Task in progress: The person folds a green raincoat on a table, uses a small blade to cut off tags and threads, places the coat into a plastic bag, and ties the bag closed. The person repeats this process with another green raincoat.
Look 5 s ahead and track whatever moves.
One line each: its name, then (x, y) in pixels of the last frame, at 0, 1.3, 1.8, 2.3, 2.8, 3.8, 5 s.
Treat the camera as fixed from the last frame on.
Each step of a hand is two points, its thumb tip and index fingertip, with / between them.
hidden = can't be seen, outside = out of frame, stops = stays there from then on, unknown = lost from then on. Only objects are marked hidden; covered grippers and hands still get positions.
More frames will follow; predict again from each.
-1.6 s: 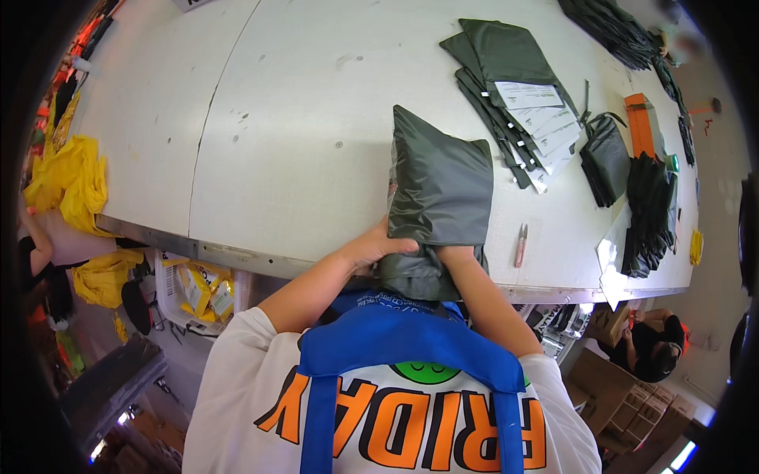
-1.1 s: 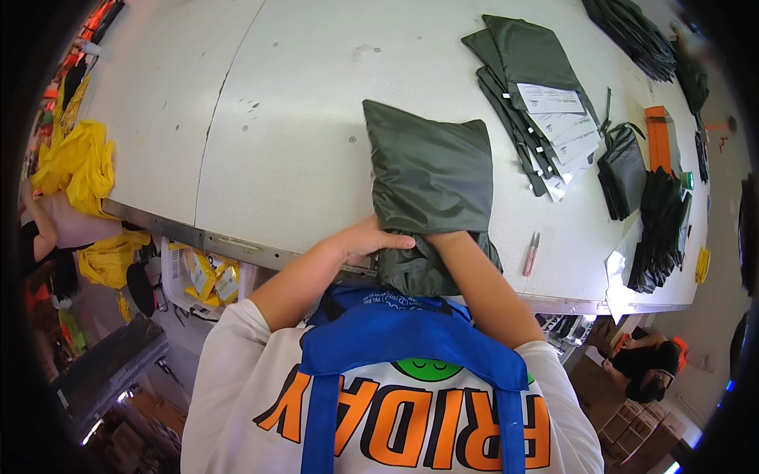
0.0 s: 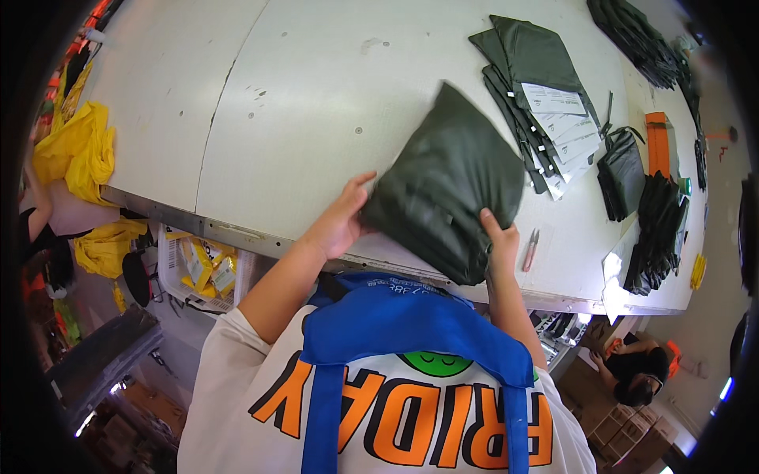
green storage pouch with printed label: (448, 180) (455, 236) (464, 252) (466, 250) (471, 239) (460, 251) (471, 243)
folded green raincoat: hidden (414, 226) (431, 239) (414, 236) (417, 230) (419, 226) (410, 252)
left hand: (362, 193)/(376, 177) (410, 204)/(413, 193) (416, 212)/(412, 207) (421, 202)/(431, 201) (428, 224)/(436, 216) (400, 198)/(397, 187) (400, 196)/(397, 190)
right hand: (480, 216)/(482, 211) (440, 219)/(439, 172) (452, 257)/(451, 192) (440, 235)/(437, 182) (433, 218)/(445, 188) (443, 201)/(451, 183) (425, 190)/(438, 181)

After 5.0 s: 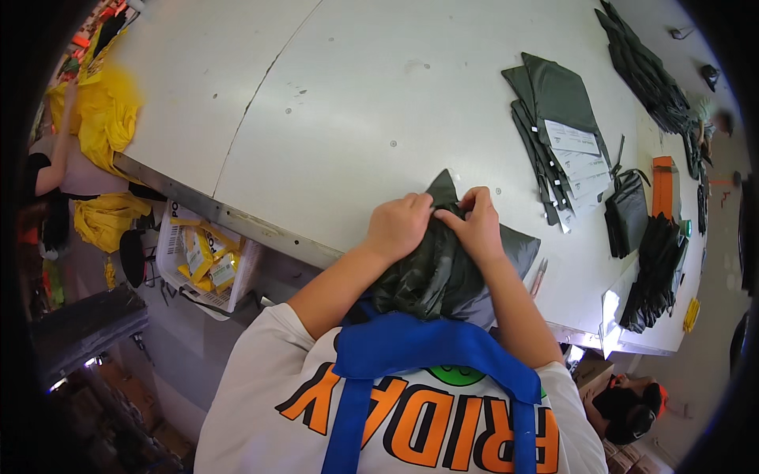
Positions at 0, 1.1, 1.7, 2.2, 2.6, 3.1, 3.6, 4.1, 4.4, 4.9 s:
green storage pouch with printed label: (489, 263) (491, 229) (488, 215) (480, 213) (475, 213) (469, 219) (471, 211) (465, 213) (462, 201) (474, 192)
folded green raincoat: (429, 267) (438, 229) (455, 213) (454, 198) (441, 209) (436, 221) (430, 202) hidden hidden hidden
left hand: (428, 211)/(426, 204) (416, 227)/(418, 228) (426, 234)/(421, 235) (423, 235)/(416, 236) (409, 237)/(403, 230) (407, 244)/(399, 226) (413, 216)/(401, 205) (427, 232)/(426, 217) (419, 199)/(415, 185) (452, 191)/(443, 186)
right hand: (450, 209)/(464, 202) (440, 264)/(436, 229) (452, 246)/(440, 224) (428, 244)/(431, 218) (435, 242)/(434, 228) (448, 201)/(452, 193) (419, 245)/(430, 200) (409, 248)/(412, 216) (416, 233)/(419, 188) (435, 220)/(444, 177)

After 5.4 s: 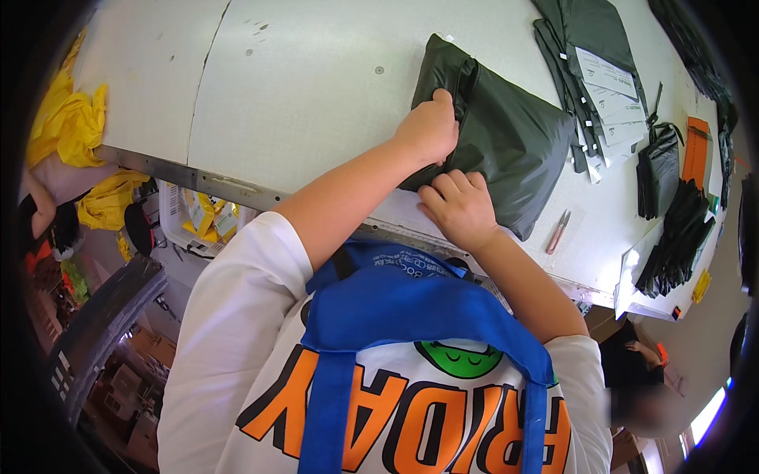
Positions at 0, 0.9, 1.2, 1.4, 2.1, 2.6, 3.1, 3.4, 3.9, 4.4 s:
green storage pouch with printed label: (492, 135) (488, 135) (490, 136) (488, 136) (463, 139) (456, 124) (443, 136) (419, 190) (430, 192) (434, 183)
left hand: (456, 123)/(441, 116) (451, 119)/(439, 110) (453, 119)/(444, 112) (452, 117)/(442, 110) (408, 202)/(402, 200) (400, 166)/(393, 158) (389, 212)/(380, 210) (346, 196)/(345, 194) (393, 157)/(373, 153) (398, 159)/(369, 149)
right hand: (432, 203)/(432, 199) (441, 197)/(440, 189) (435, 202)/(427, 196) (442, 180)/(441, 176) (418, 176)/(421, 173) (406, 150)/(413, 147) (414, 139)/(418, 133) (386, 142)/(405, 111) (412, 152)/(422, 126) (401, 214)/(408, 201)

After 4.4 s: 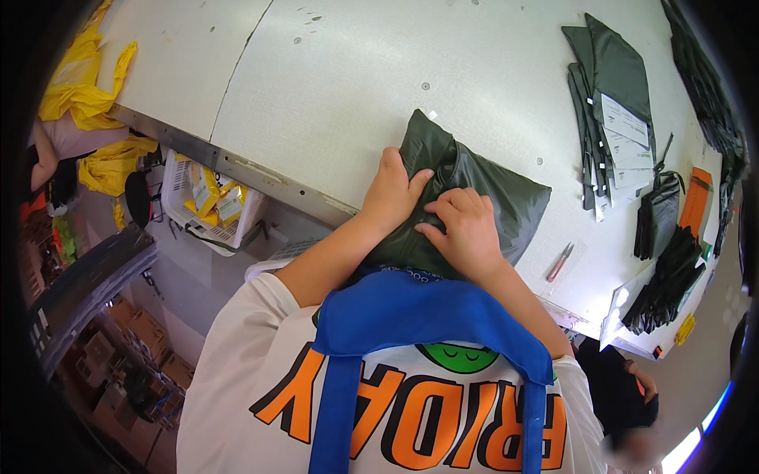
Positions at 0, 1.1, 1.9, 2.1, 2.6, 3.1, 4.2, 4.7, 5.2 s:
green storage pouch with printed label: (460, 201) (468, 210) (551, 358) (517, 412) (506, 381) (532, 372) hidden hidden hidden
green hooded raincoat with mesh lining: hidden hidden hidden hidden hidden hidden (299, 292) (301, 311) (319, 388)
left hand: (428, 173)/(400, 159) (421, 243)/(393, 160) (493, 417)/(541, 343) (466, 451)/(505, 423) (511, 380)/(521, 364) (513, 356)/(520, 338) (329, 278)/(310, 269) (334, 339)/(331, 338) (338, 397)/(337, 383)
right hand: (426, 226)/(436, 215) (444, 200)/(446, 194) (521, 364)/(587, 336) (499, 419)/(531, 410) (506, 401)/(511, 400) (538, 360)/(529, 367) (429, 223)/(420, 202) (383, 274)/(363, 257) (346, 464)/(342, 454)

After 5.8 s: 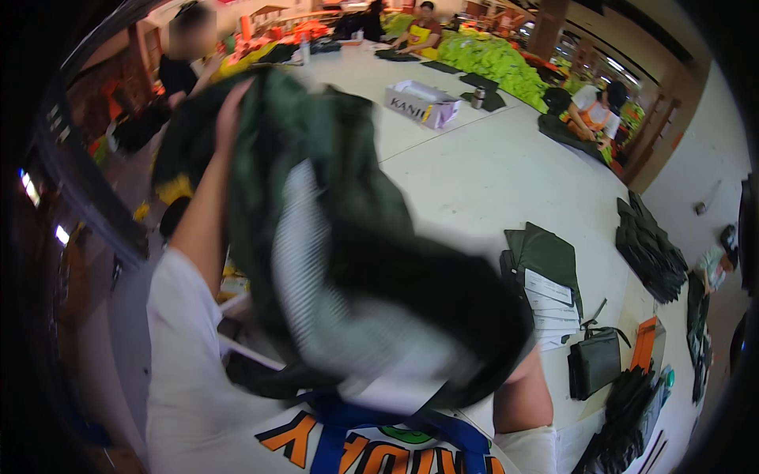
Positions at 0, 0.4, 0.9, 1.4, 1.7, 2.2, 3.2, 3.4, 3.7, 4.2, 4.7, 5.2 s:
green hooded raincoat with mesh lining: (356, 237) (469, 156) (445, 206) (445, 186) (442, 181) (453, 159) (467, 254) (468, 251) (464, 250) (478, 259) (477, 261) (466, 275)
left hand: (230, 92)/(248, 86) (434, 25)/(434, 29) (395, 263)/(401, 242) (425, 103)/(440, 111) (424, 80)/(441, 87) (378, 101)/(399, 101) (384, 272)/(399, 280) (424, 315)/(441, 303) (440, 293)/(455, 285) (413, 264)/(425, 263) (432, 314)/(443, 301) (372, 310)/(382, 312)
right hand: (486, 352)/(464, 338) (545, 251)/(534, 239) (428, 261)/(425, 257) (414, 264)/(418, 274) (405, 249)/(403, 254) (534, 244)/(536, 241) (456, 331)/(463, 324) (475, 314)/(485, 305) (476, 311)/(471, 303) (463, 372)/(491, 370) (465, 343)/(482, 336) (481, 393)/(481, 388)

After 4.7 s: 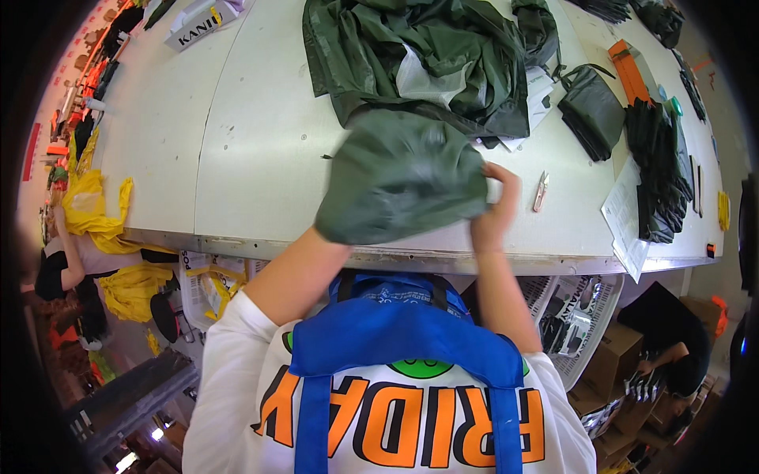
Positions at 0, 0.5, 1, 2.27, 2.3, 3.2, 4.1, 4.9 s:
green hooded raincoat with mesh lining: (415, 83) (417, 99) (430, 106) (414, 101) (413, 101) (416, 100) (415, 99) (417, 105)
left hand: (408, 188)/(411, 157) (347, 211)/(358, 205) (348, 175)/(338, 181) (406, 202)/(417, 176) (401, 195)/(411, 169) (404, 213)/(408, 191) (413, 198)/(408, 191) (419, 209)/(423, 186)
right hand: (472, 187)/(488, 168) (524, 225)/(521, 218) (420, 254)/(418, 236) (425, 215)/(420, 196) (410, 216)/(401, 197) (437, 204)/(453, 200) (425, 214)/(425, 199) (453, 178)/(457, 178)

